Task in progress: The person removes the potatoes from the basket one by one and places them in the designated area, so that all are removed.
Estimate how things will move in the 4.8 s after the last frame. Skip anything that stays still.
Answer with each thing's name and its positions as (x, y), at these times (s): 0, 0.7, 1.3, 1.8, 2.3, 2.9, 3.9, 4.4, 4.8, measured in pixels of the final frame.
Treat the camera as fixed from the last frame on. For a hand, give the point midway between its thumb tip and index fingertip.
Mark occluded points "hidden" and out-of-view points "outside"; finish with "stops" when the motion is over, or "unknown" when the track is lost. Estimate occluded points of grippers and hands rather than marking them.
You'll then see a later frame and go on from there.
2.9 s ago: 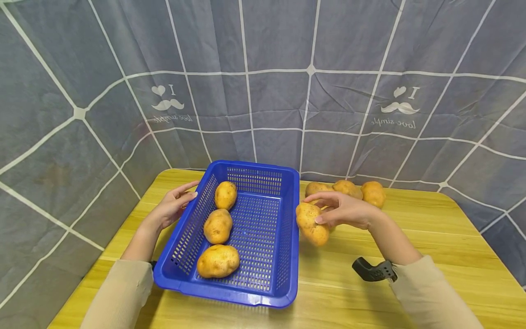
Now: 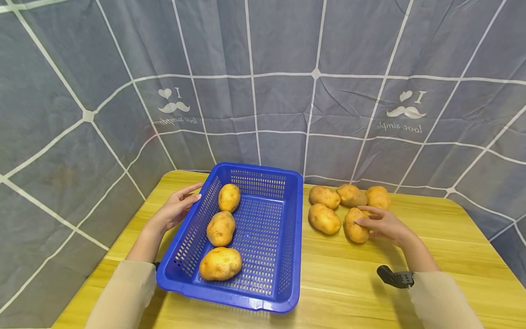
right hand: (356, 214) (350, 210) (349, 210) (351, 209) (350, 202) (333, 194) (277, 197) (246, 207) (225, 222)

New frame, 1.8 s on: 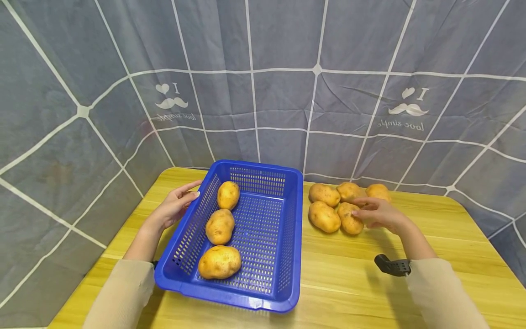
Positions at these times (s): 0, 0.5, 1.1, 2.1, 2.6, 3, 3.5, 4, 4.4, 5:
right hand: (351, 207) (351, 201) (334, 193) (277, 196) (246, 206) (224, 221) (214, 239) (217, 251) (217, 257) (216, 263)

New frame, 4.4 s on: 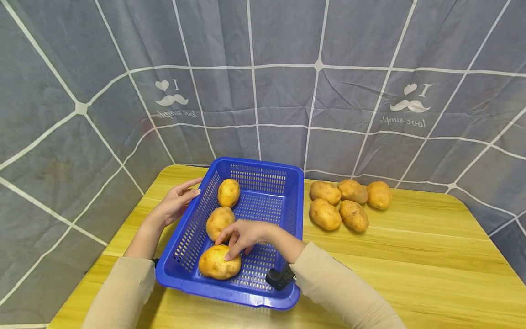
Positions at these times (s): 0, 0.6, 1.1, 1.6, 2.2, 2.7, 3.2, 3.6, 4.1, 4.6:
large oblong yellow potato: (219, 262) (220, 268) (220, 268) (218, 267) (216, 263) (219, 258) (224, 256) (231, 253) (242, 249) (254, 243)
right hand: (218, 255) (217, 261) (216, 262) (215, 260) (215, 254) (219, 248) (224, 246) (232, 242) (243, 238) (255, 234)

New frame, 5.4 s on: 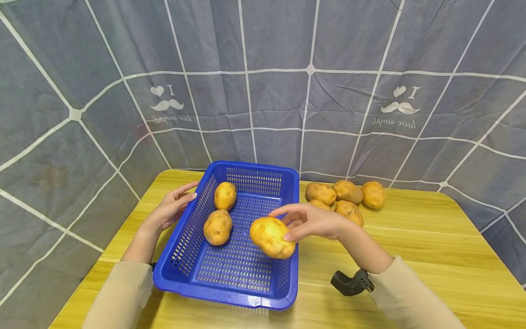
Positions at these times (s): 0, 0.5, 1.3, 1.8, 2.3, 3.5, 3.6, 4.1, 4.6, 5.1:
large oblong yellow potato: (273, 238) (282, 233) (306, 227) (318, 227) (330, 229) (354, 232) (355, 232) (363, 231) (371, 231) (378, 234)
right hand: (274, 229) (286, 224) (310, 220) (324, 221) (337, 222) (359, 224) (361, 224) (371, 225) (379, 226) (387, 229)

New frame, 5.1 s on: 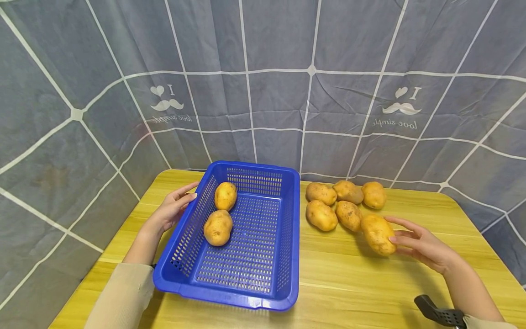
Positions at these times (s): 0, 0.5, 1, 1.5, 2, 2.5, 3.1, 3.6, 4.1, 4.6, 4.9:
large oblong yellow potato: (378, 235) (381, 237) (381, 232) (378, 225) (376, 222) stops
right hand: (388, 230) (391, 232) (391, 227) (385, 220) (384, 218) (397, 211) (377, 189) (334, 183) (291, 187) (258, 195) (243, 201)

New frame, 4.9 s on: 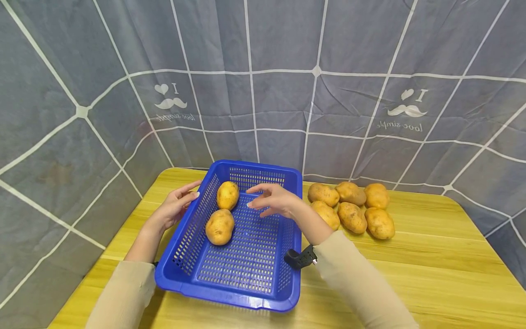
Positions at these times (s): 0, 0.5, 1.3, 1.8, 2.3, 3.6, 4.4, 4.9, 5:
round brownish potato: (219, 227) (219, 227) (220, 228) (219, 227) (218, 229) (214, 226) (223, 225) (231, 226) (233, 227)
right hand: (245, 201) (223, 210) (218, 215) (215, 219) (213, 222) (210, 217) (220, 214) (229, 215) (232, 216)

